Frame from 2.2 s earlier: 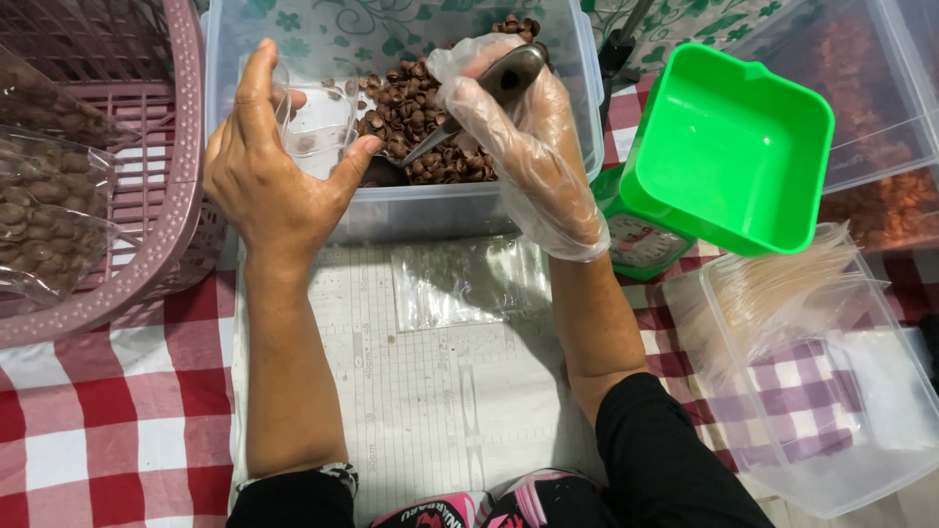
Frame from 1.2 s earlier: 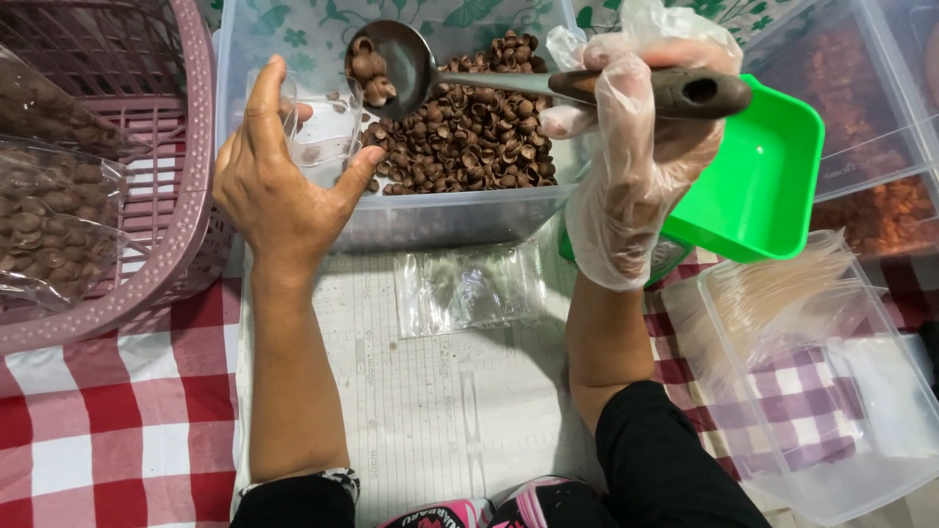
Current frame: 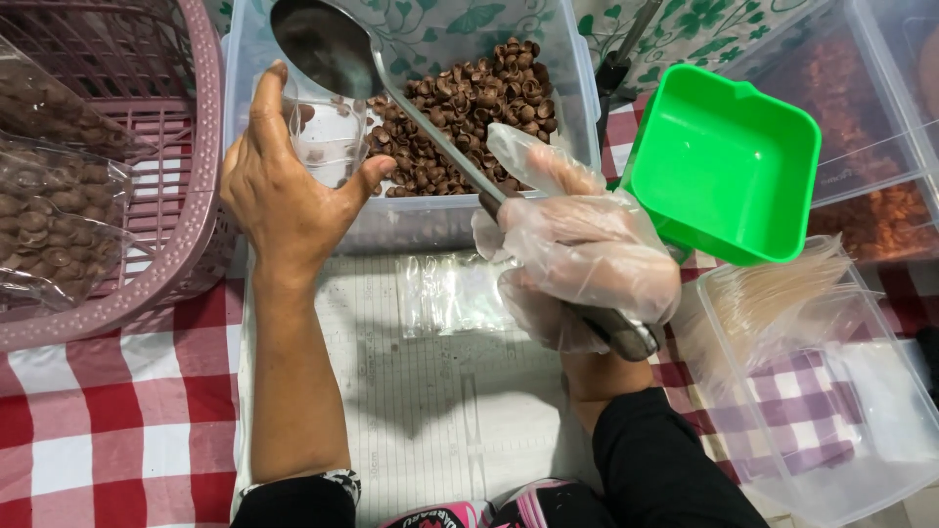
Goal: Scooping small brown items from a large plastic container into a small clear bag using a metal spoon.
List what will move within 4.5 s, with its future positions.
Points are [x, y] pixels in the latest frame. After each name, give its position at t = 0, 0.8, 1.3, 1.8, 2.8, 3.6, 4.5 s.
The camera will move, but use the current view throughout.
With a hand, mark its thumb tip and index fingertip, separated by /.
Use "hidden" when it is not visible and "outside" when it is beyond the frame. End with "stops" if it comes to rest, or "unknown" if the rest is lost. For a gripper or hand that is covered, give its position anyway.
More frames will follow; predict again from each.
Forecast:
metal ladle with dark handle: [448, 151] [425, 123] [408, 160] [402, 157] [433, 152] [517, 83] [491, 132]
right hand: [521, 236]/[532, 239] [433, 139]/[431, 116] [411, 173]/[400, 155] [412, 175]/[394, 155] [448, 119]/[455, 120] [629, 63]/[648, 61] [615, 220]/[647, 156]

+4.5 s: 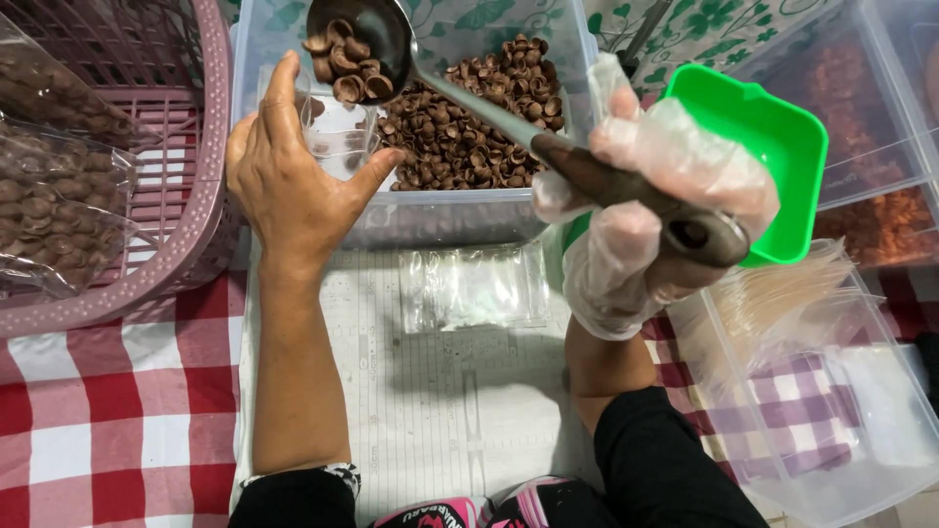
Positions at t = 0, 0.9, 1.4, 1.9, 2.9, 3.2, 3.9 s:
metal ladle with dark handle: [506, 125] [461, 162] [505, 79] [405, 150] [412, 160] [432, 153] [468, 135]
right hand: [629, 215]/[662, 151] [537, 259]/[572, 194] [574, 165]/[606, 129] [419, 156]/[405, 144] [428, 156]/[411, 153] [449, 129]/[438, 127] [538, 67]/[536, 63]

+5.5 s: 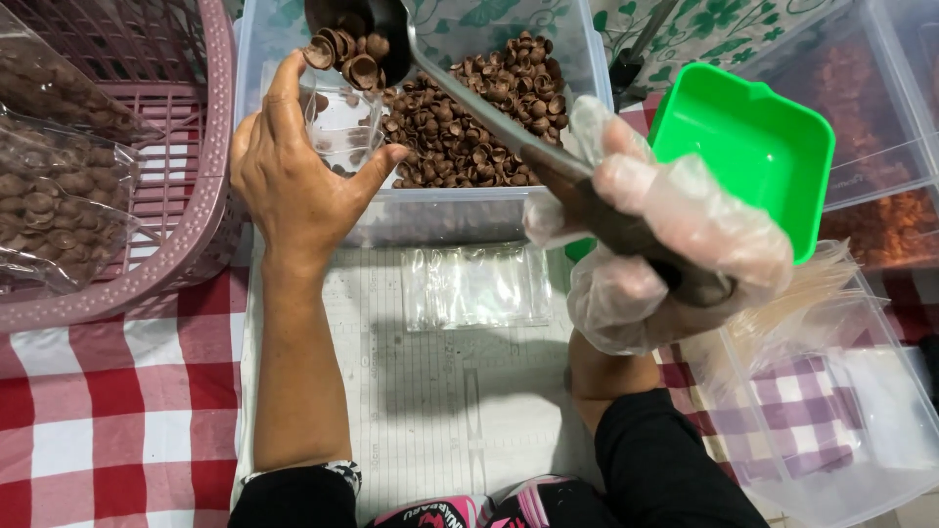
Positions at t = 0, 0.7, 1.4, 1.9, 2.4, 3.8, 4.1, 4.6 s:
metal ladle with dark handle: [506, 129] [491, 142] [406, 142] [382, 161] [409, 179] [431, 157] [434, 153] [455, 132]
small clear plastic bag: [342, 129] [342, 131] [297, 125] [292, 129] [296, 128] [297, 129] [299, 131] [288, 130]
left hand: [403, 152]/[295, 58] [401, 153]/[296, 57] [360, 129]/[228, 45] [361, 130]/[229, 49] [362, 129]/[233, 47] [366, 131]/[236, 51] [368, 131]/[237, 52] [358, 131]/[224, 48]
right hand: [630, 190]/[627, 165] [589, 284]/[610, 232] [436, 144]/[427, 128] [412, 172]/[399, 154] [430, 175]/[409, 172] [469, 123]/[463, 118] [481, 103]/[484, 104] [519, 78]/[522, 77]

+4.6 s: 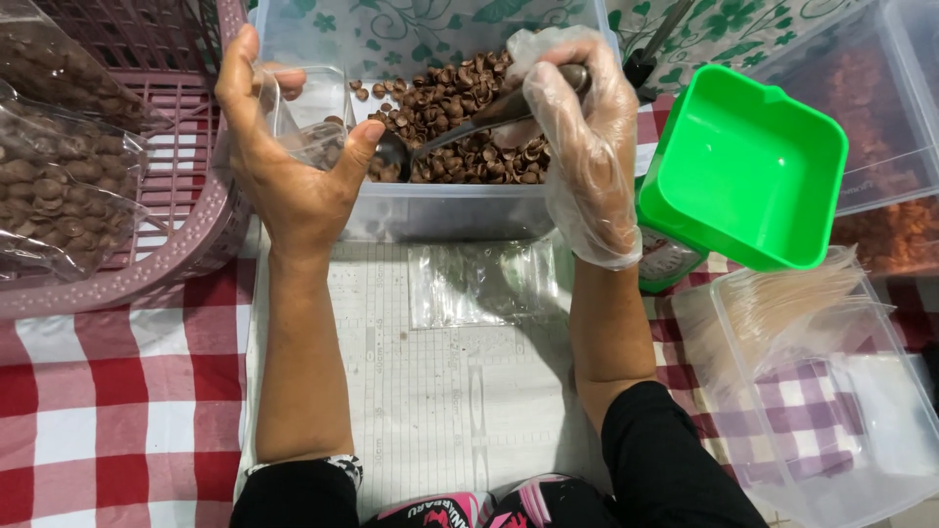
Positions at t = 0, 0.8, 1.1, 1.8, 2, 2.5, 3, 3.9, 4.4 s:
metal ladle with dark handle: [472, 125] [580, 63] [550, 95] [487, 150] [485, 149] [500, 77] [418, 149] [456, 153] [496, 130]
small clear plastic bag: [305, 119] [354, 120] [353, 120] [347, 119] [344, 117] [319, 115] [323, 116] stops
left hand: [374, 121]/[244, 34] [413, 138]/[308, 45] [414, 139]/[309, 48] [412, 142]/[302, 49] [409, 141]/[300, 54] [381, 110]/[264, 41] [386, 117]/[270, 40] stops
right hand: [540, 72]/[541, 71] [774, 128]/[771, 93] [715, 196]/[761, 129] [569, 291]/[602, 251] [572, 272]/[609, 276] [578, 125]/[601, 95] [460, 153]/[445, 128] [475, 126]/[462, 124] [576, 53]/[588, 52]

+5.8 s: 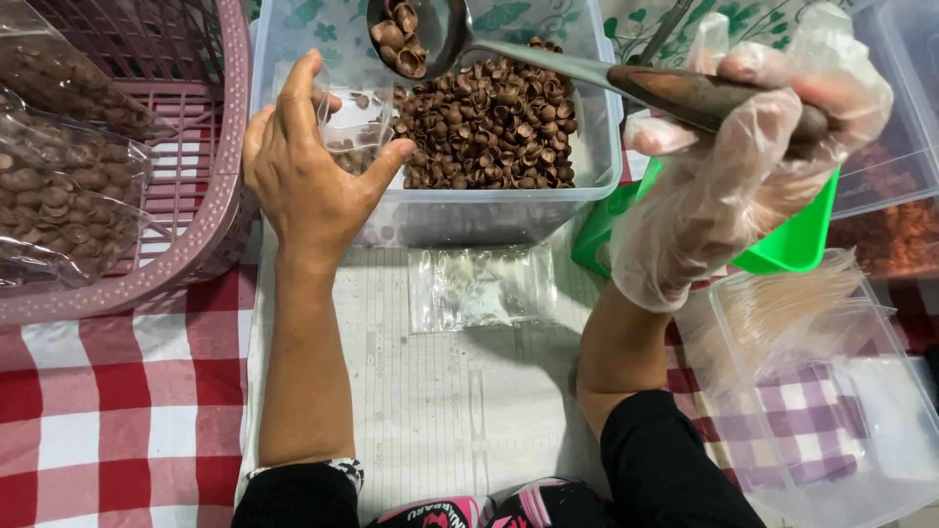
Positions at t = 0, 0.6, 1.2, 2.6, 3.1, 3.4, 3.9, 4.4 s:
metal ladle with dark handle: [584, 70] [517, 137] [531, 138] [451, 170] [463, 163] [468, 149] [484, 141] [507, 133]
small clear plastic bag: [354, 129] [354, 128] [335, 123] [297, 130] [296, 131] [296, 130] [297, 129] [304, 130]
left hand: [412, 143]/[313, 60] [413, 145]/[312, 59] [393, 133]/[291, 56] [336, 131]/[238, 45] [337, 130]/[238, 45] [335, 131]/[237, 47] [337, 132]/[237, 46] [352, 134]/[239, 46]
right hand: [763, 97]/[787, 75] [624, 236]/[629, 201] [729, 217]/[810, 222] [478, 155]/[464, 152] [490, 138]/[478, 136] [508, 111]/[507, 99] [548, 75]/[558, 74] [588, 62]/[596, 62]

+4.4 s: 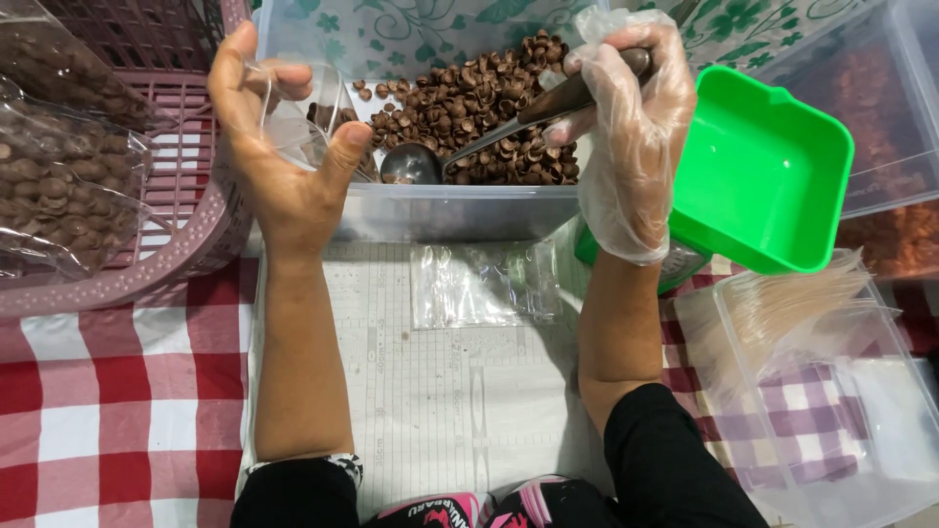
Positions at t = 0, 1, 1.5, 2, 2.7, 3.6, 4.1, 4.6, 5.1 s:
metal ladle with dark handle: [514, 125] [616, 46] [558, 88] [522, 143] [541, 77] [406, 166] [419, 164] [443, 146] [504, 89]
small clear plastic bag: [308, 119] [366, 120] [361, 121] [349, 116] [305, 116] stops
left hand: [357, 123]/[242, 31] [420, 142]/[326, 53] [420, 137]/[317, 53] [412, 133]/[306, 52] [357, 102]/[242, 37] [355, 104]/[241, 36] [353, 105]/[242, 38] [353, 117]/[237, 35] [364, 119]/[248, 36]
right hand: [598, 52]/[607, 52] [805, 76]/[821, 56] [737, 160]/[769, 117] [685, 143]/[685, 168] [647, 94]/[670, 72] [412, 175]/[411, 159] [438, 152]/[424, 149] [497, 97]/[497, 104] [607, 48]/[615, 51]

